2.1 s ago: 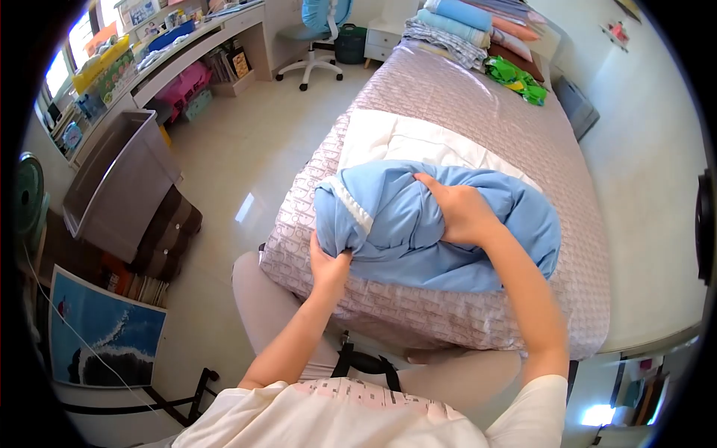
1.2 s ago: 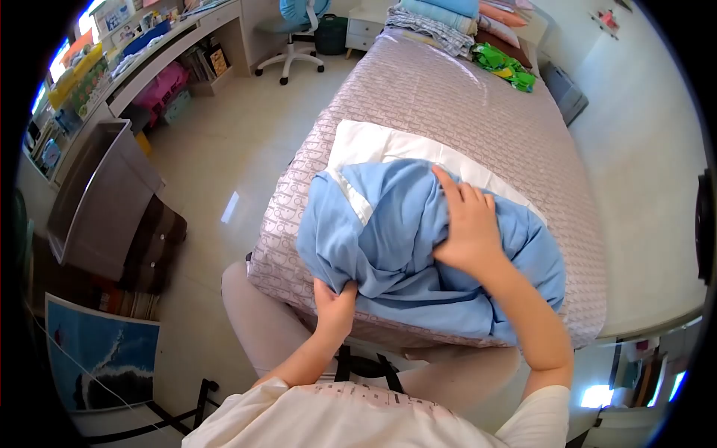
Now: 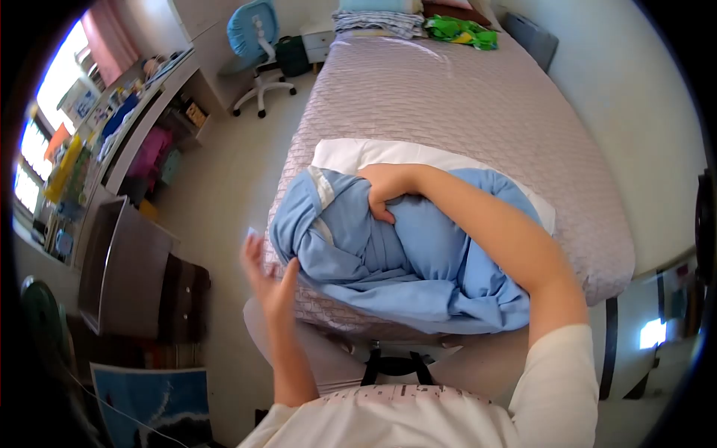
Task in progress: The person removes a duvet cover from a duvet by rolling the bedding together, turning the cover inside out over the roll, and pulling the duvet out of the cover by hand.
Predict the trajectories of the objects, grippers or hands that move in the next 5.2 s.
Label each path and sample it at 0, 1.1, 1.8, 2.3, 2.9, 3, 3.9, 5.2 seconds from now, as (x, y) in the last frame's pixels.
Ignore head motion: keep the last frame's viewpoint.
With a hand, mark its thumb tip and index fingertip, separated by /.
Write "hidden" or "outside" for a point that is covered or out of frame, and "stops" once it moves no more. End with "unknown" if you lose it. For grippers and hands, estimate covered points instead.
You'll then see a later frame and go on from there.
light blue duvet cover: (403, 249) (477, 251) (469, 240) (451, 228) (449, 229) (442, 231) (406, 245) (430, 251)
white quilted duvet: (409, 155) (555, 207) (566, 218) (514, 165) (521, 171) (446, 149) (330, 172) (394, 139)
left hand: (298, 260)/(269, 237) (492, 279)/(548, 210) (511, 223)/(510, 192) (511, 213)/(501, 196) (517, 201)/(488, 179) (506, 196)/(490, 166) (338, 305)/(306, 280) (367, 242)/(353, 207)
right hand: (393, 222)/(365, 215) (522, 320)/(546, 278) (511, 287)/(521, 263) (512, 248)/(521, 232) (534, 273)/(577, 219) (489, 247)/(510, 185) (353, 263)/(326, 211) (385, 241)/(403, 218)

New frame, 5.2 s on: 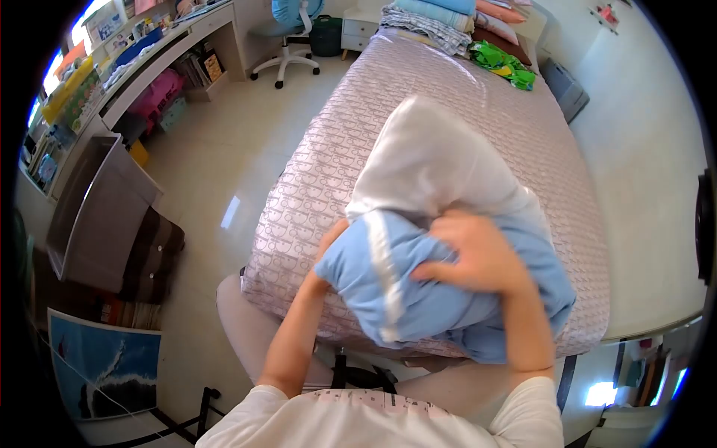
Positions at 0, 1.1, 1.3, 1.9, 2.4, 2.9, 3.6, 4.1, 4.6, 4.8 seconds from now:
light blue duvet cover: (443, 286) (470, 256) (496, 275) (501, 268) (479, 280) (467, 288) (435, 292) (424, 306) (449, 240) (432, 284)
white quilted duvet: (437, 162) (560, 271) (570, 280) (556, 286) (553, 291) (558, 298) (382, 194) (401, 204) (452, 124) (445, 181)
left hand: (373, 256)/(365, 214) (496, 308)/(573, 298) (523, 288)/(580, 274) (544, 242)/(549, 214) (548, 242)/(531, 228) (556, 227)/(549, 218) (355, 340)/(286, 298) (353, 349)/(336, 296) (372, 169)/(379, 148) (334, 183)/(346, 164)
right hand: (415, 275)/(432, 250) (474, 329)/(523, 322) (491, 330)/(528, 313) (479, 325)/(501, 296) (506, 312)/(530, 300) (541, 320)/(544, 313) (445, 288)/(446, 195) (465, 300)/(454, 258) (455, 293)/(440, 284) (421, 333)/(413, 327)

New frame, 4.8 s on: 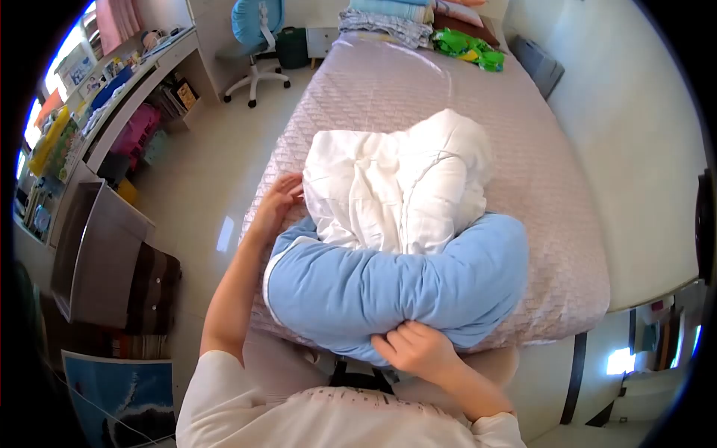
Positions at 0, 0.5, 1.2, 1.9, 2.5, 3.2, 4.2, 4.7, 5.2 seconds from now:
light blue duvet cover: (398, 289) (391, 269) (370, 274) (374, 296) (383, 281) (428, 252) (429, 247) (410, 218) (432, 254)
white quilted duvet: (398, 185) (390, 172) (357, 176) (343, 194) (357, 182) (401, 168) (518, 273) (502, 248) (506, 291)
left hand: (296, 201)/(307, 181) (334, 318)/(331, 295) (323, 317)/(307, 282) (320, 304)/(290, 262) (289, 238)/(292, 230) (345, 311)/(339, 257) (400, 281)/(468, 248) (424, 235)/(507, 205) (432, 218)/(459, 178)
right hand: (392, 339)/(383, 333) (398, 317)/(386, 303) (332, 303)/(298, 244) (323, 299)/(329, 264) (305, 272)/(324, 271) (494, 291)/(532, 268) (441, 310)/(490, 279) (434, 262)/(457, 245) (442, 312)/(453, 283)

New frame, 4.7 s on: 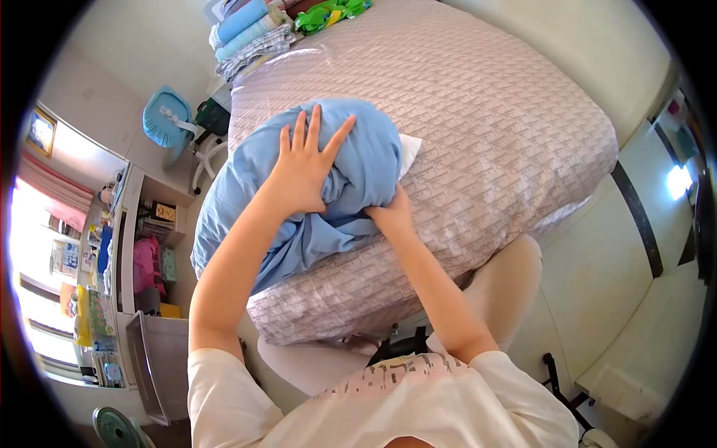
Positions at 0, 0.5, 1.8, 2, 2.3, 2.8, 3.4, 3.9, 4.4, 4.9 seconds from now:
light blue duvet cover: (300, 190) (308, 207) (293, 221) (304, 223) (290, 238) (288, 284) (278, 238) (261, 233) (304, 282) (265, 287)
white quilted duvet: (409, 151) (417, 188) hidden hidden hidden (238, 242) (225, 209) (210, 214) (257, 208) (227, 230)
left hand: (315, 195)/(351, 119) (279, 184)/(274, 143) (255, 287)/(243, 276) (266, 285)/(244, 275) (271, 298)/(255, 274) (291, 337)/(260, 287) (226, 294)/(217, 281) (257, 291)/(216, 269) (258, 334)/(243, 304) (271, 341)/(245, 332)
right hand: (364, 207)/(382, 178) (376, 246)/(365, 215) (269, 243)/(224, 205) (253, 244)/(193, 205) (262, 227)/(235, 212) (284, 301)/(257, 279) (270, 297)/(248, 291) (337, 223)/(351, 146) (444, 286)/(434, 243) (284, 298)/(243, 262)

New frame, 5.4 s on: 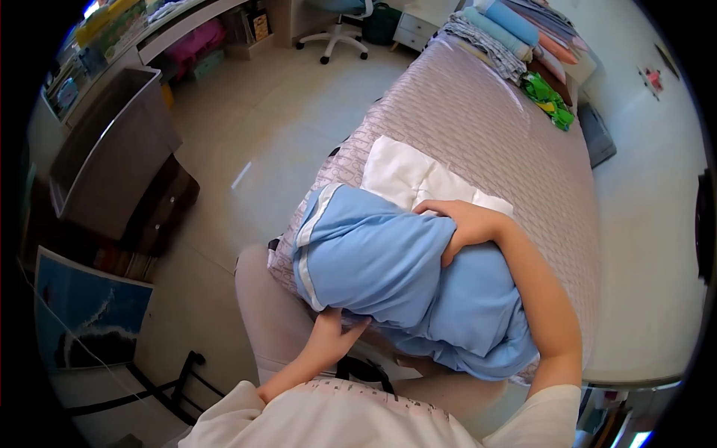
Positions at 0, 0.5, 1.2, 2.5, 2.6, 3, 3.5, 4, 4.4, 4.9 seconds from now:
light blue duvet cover: (412, 278) (411, 274) (439, 293) (438, 274) (437, 283) (447, 282) (450, 322) (440, 330) (465, 278) (512, 292)
white quilted duvet: (423, 179) (403, 170) (542, 203) (337, 233) (358, 217) (346, 235) (426, 234) (397, 255) (471, 188) (532, 218)
left hand: (362, 321)/(354, 299) (352, 309)/(349, 285) (397, 291)/(401, 269) (418, 346)/(426, 314) (407, 341)/(405, 324) (416, 307)/(396, 268) (340, 225)/(342, 218) (339, 336)/(353, 308) (393, 222)/(402, 189) (436, 324)/(498, 285)
right hand: (446, 264)/(414, 217) (439, 245)/(393, 232) (516, 335)/(494, 296) (458, 161)/(434, 200) (453, 171)/(431, 204) (463, 168)/(432, 199) (422, 270)/(430, 283) (396, 281)/(409, 286) (431, 192)/(417, 193) (541, 290)/(573, 266)

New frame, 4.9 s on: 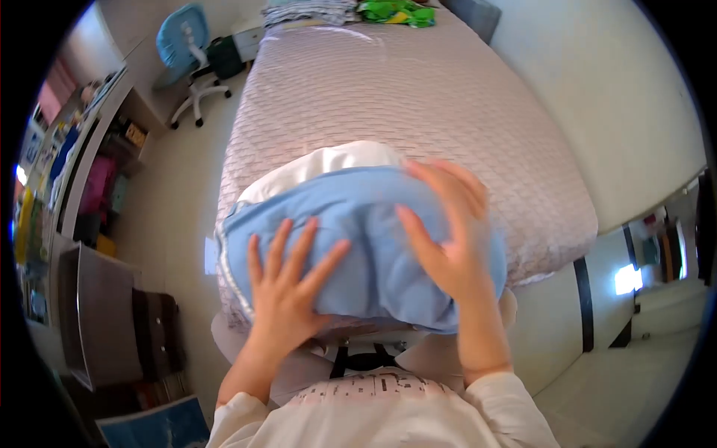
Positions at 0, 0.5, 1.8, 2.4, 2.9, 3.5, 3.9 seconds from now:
light blue duvet cover: (361, 246) (375, 237) (360, 221) (374, 239) (359, 231) (355, 211) (339, 192)
white quilted duvet: (325, 162) hidden (457, 293) (463, 281) (457, 275) (452, 269) (448, 266)
left hand: (327, 311)/(342, 248) (402, 307)/(394, 284) (407, 303)/(375, 261) (347, 237)/(355, 191) (343, 170)/(348, 156) (310, 124)/(309, 110) (298, 113)/(291, 106)
right hand: (394, 222)/(409, 172) (452, 268)/(484, 226) (395, 322)/(426, 267) (392, 275)/(376, 261) (437, 254)/(431, 240) (431, 273)/(431, 234) (420, 216)/(401, 193)

